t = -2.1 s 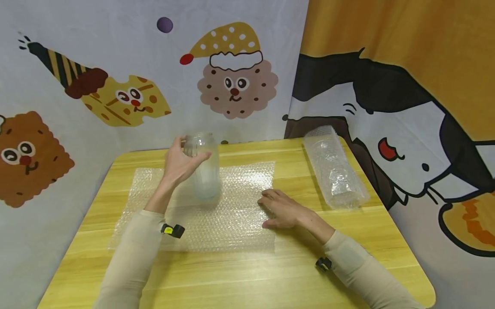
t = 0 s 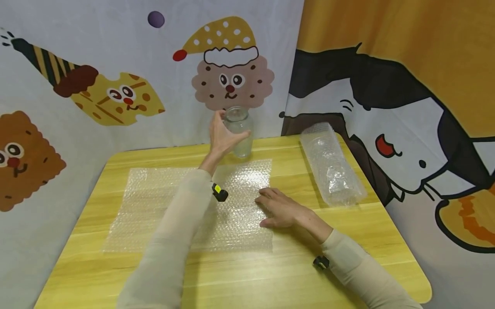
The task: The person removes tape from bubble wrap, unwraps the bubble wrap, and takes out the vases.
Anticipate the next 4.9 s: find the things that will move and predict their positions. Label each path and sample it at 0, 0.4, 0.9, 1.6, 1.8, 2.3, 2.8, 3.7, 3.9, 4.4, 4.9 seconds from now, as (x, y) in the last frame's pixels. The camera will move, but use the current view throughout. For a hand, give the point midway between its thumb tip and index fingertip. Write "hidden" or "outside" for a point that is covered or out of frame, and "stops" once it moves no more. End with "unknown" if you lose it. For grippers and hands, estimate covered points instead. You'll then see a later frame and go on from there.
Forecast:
flat bubble wrap sheet: (196, 206) (196, 206) (196, 206) (196, 206) (196, 206) (196, 206) (196, 206) (197, 209) (200, 209) (209, 213) (219, 217)
left hand: (239, 121) (241, 122) (242, 122) (240, 122) (234, 124) (213, 146) (192, 180) (192, 206) (195, 207) (204, 215) (213, 220)

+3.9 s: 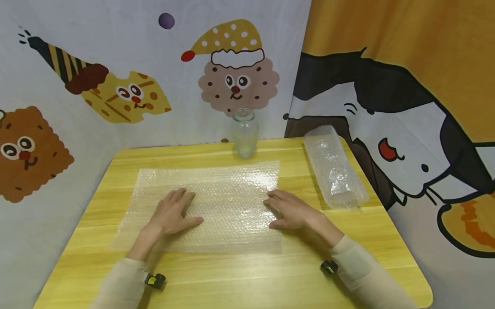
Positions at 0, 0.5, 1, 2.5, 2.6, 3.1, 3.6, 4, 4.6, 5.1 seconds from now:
flat bubble wrap sheet: (203, 207) (212, 211) (222, 215) (232, 221) stops
left hand: (198, 205) (207, 213) (215, 218) (225, 222) (227, 221) (260, 188) (300, 166) (322, 161) (328, 165) (330, 167)
right hand: (268, 215) (280, 217) (291, 221) (299, 220) (299, 218) (310, 191) (339, 165) (345, 159) stops

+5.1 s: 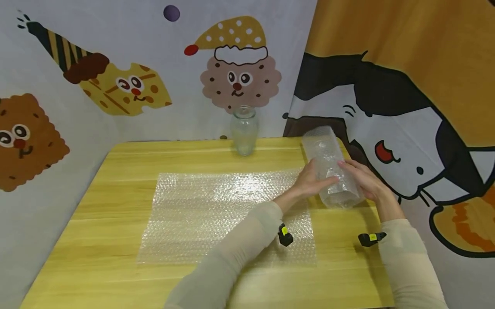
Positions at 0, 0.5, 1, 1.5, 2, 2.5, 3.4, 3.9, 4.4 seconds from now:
bubble wrap vase wrapping: (331, 168) (332, 168) (341, 163) (318, 166) (290, 179) (259, 192) (234, 209) stops
left hand: (328, 166) (330, 167) (337, 163) (315, 170) (283, 185) (250, 197) (225, 212) (225, 208) (234, 201)
right hand: (344, 160) (344, 160) (353, 157) (332, 163) (302, 179) (272, 192) (245, 204) stops

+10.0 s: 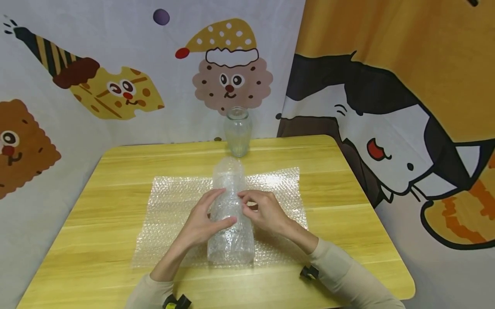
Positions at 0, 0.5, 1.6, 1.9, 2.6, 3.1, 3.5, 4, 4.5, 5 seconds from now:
right hand: (244, 207) (244, 207) (253, 207) (261, 203) (271, 202) (251, 215) (250, 226) stops

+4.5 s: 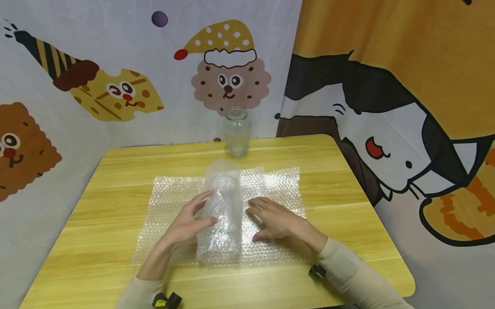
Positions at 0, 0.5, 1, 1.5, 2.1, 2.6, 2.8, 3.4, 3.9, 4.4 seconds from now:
bubble wrap vase wrapping: (229, 213) (226, 213) (227, 213) (225, 213) (220, 213) (216, 213) (215, 213) (211, 214) stops
smooth clear glass vase: (222, 210) (216, 210) (217, 211) (215, 210) (211, 210) (204, 210) (202, 210) (195, 211) stops
left hand: (216, 206) (201, 207) (223, 208) (222, 213) (208, 210) (197, 209) (193, 209) (179, 210) (182, 210) (195, 215)

